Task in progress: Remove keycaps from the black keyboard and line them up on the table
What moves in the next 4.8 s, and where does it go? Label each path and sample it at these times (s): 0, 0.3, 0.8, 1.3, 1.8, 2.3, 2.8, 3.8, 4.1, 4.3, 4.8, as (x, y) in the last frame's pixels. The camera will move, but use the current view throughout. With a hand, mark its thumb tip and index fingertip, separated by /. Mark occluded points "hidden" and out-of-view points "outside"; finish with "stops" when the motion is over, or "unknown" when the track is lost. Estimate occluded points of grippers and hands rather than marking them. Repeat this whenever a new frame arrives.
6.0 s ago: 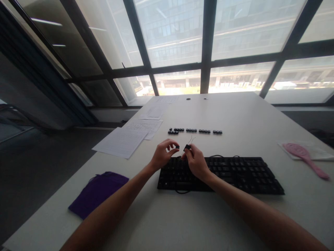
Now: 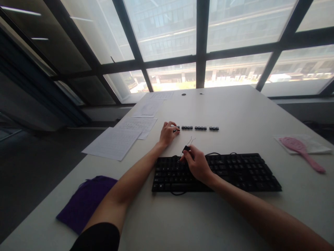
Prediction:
wire keycap puller with black handle: (187, 149) (187, 148) (193, 144) (184, 153) (189, 150) (191, 146) (193, 144) (192, 145) (191, 145) (193, 144) (197, 141)
black keycap: hidden hidden hidden hidden hidden (183, 156) (179, 145) (180, 131) stops
left hand: (178, 132)/(179, 131) (178, 132)/(179, 131) (178, 132)/(179, 131) (181, 154)/(183, 154) (186, 165)/(187, 162) (185, 159)/(186, 152) (181, 148)/(182, 145) (181, 132)/(182, 131) (181, 131)/(182, 130) (180, 131)/(180, 130) (184, 154)/(187, 155)
right hand: (183, 151)/(184, 155) (184, 151)/(184, 154) (189, 147)/(189, 151) (185, 155)/(184, 160) (188, 153)/(188, 158) (189, 148)/(188, 152) (190, 146)/(190, 150) (189, 147)/(189, 152) (189, 147)/(189, 152) (191, 146)/(190, 151) (194, 142)/(193, 145)

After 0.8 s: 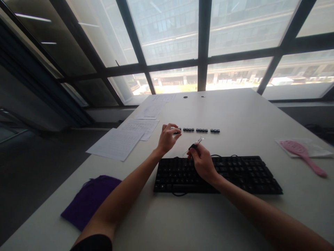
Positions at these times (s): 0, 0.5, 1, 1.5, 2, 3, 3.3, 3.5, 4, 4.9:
wire keycap puller with black handle: (194, 146) (185, 154) (191, 151) (193, 148) (194, 146) (193, 147) (193, 147) (195, 145) (198, 143) (193, 155)
black keycap: hidden hidden hidden (185, 157) (181, 147) (182, 132) stops
left hand: (180, 134)/(181, 133) (183, 155)/(185, 155) (187, 166)/(188, 163) (187, 160)/(187, 153) (183, 149)/(184, 146) (183, 133)/(184, 133) (182, 133)/(183, 132) (182, 133)/(182, 132) (186, 156)/(189, 156) (189, 163)/(192, 163)
right hand: (191, 148)/(190, 152) (186, 157)/(186, 161) (190, 154)/(189, 159) (191, 150)/(190, 153) (192, 148)/(192, 152) (191, 149)/(191, 154) (191, 149)/(190, 154) (192, 147)/(192, 152) (196, 144)/(195, 147) (193, 158)/(193, 162)

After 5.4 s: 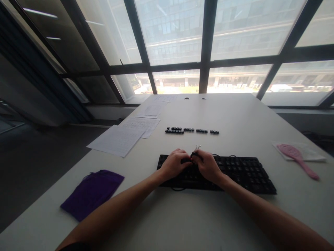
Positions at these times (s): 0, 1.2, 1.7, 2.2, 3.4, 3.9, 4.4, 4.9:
wire keycap puller with black handle: (194, 154) (199, 146) (198, 147) (199, 147) (197, 152) (201, 148) stops
black keycap: hidden (187, 147) (187, 134) stops
black keycap: hidden hidden hidden hidden hidden (194, 157) (195, 156) (188, 139)
left hand: (192, 164)/(192, 162) (187, 150)/(188, 147) (187, 136)/(189, 135) (185, 133)/(186, 132) (196, 164)/(196, 161) (195, 161)/(197, 155) (195, 160)/(200, 157) (189, 139)/(190, 138)
right hand: (194, 156)/(194, 161) (197, 148)/(196, 151) (196, 149)/(195, 153) (196, 149)/(196, 152) (198, 155)/(198, 160) (199, 150)/(199, 154) stops

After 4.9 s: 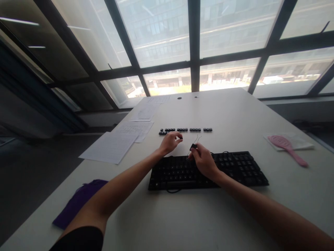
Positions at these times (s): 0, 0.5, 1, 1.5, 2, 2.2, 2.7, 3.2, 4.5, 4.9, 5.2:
wire keycap puller with black handle: (194, 146) (193, 146) (193, 147) (193, 146) (200, 141) (200, 142) (198, 145) (194, 148) (195, 147) stops
black keycap: (181, 139) (182, 134) stops
black keycap: hidden hidden hidden hidden hidden hidden hidden hidden (189, 156) (190, 157) (184, 140)
left hand: (182, 140)/(183, 138) (182, 135)/(183, 134) (181, 134)/(182, 132) (181, 134)/(183, 131) (186, 150)/(190, 149) (186, 156)/(190, 155) (185, 157)/(190, 157) (185, 157)/(190, 157) (190, 160)/(192, 154) (190, 158)/(193, 156) (185, 141)/(186, 138)
right hand: (191, 148)/(191, 152) (191, 149)/(190, 153) (191, 149)/(191, 153) (191, 149)/(191, 153) (199, 141)/(198, 144) (197, 143)/(197, 146) (196, 147)/(195, 149) (194, 151)/(193, 153) stops

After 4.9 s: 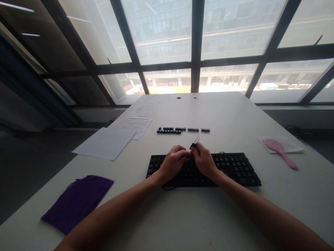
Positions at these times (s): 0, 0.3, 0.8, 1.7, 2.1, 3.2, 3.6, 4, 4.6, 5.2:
wire keycap puller with black handle: (194, 146) (194, 145) (194, 146) (193, 146) (199, 141) (192, 157) (201, 147) (200, 146) (206, 143) (205, 144)
black keycap: (188, 155) (182, 139) (184, 134) stops
black keycap: hidden hidden hidden hidden hidden hidden (194, 157) (192, 154) (186, 141) (188, 133)
left hand: (188, 157)/(190, 155) (183, 140)/(184, 137) (184, 135)/(185, 135) (182, 133)/(183, 132) (185, 138)/(187, 136) (192, 164)/(193, 163) (196, 161)/(197, 157) (193, 158)/(196, 152) (188, 143)/(188, 141) (187, 134)/(189, 134)
right hand: (192, 148)/(192, 152) (192, 148)/(192, 152) (192, 148)/(192, 151) (191, 148)/(191, 152) (198, 141)/(197, 145) (193, 157)/(194, 162) (199, 149)/(199, 154) (198, 148)/(198, 151) (204, 143)/(203, 148) (203, 143)/(202, 149)

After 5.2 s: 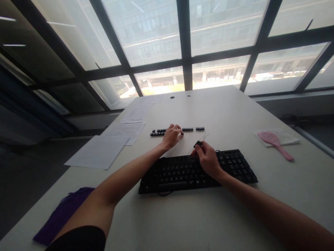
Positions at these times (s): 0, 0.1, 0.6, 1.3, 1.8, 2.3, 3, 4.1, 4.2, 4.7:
wire keycap puller with black handle: (198, 144) (198, 144) (198, 144) (196, 148) (193, 154) (196, 148) (196, 147) (197, 147) (200, 144) (196, 149)
black keycap: hidden hidden hidden hidden hidden (189, 159) (191, 158) (182, 132) stops
left hand: (182, 135)/(183, 135) (181, 134)/(183, 134) (180, 133)/(181, 133) (190, 155)/(191, 158) (190, 162)/(191, 162) (192, 161)/(194, 157) (191, 159)/(194, 156) (182, 133)/(183, 133) (182, 133)/(184, 131) (190, 154)/(193, 157)
right hand: (196, 144)/(196, 150) (195, 145)/(196, 150) (195, 145)/(195, 151) (196, 149)/(196, 154) (193, 156)/(194, 160) (195, 150)/(195, 154) (195, 149)/(195, 154) (194, 148)/(194, 153) (197, 145)/(196, 150) (197, 151)/(198, 155)

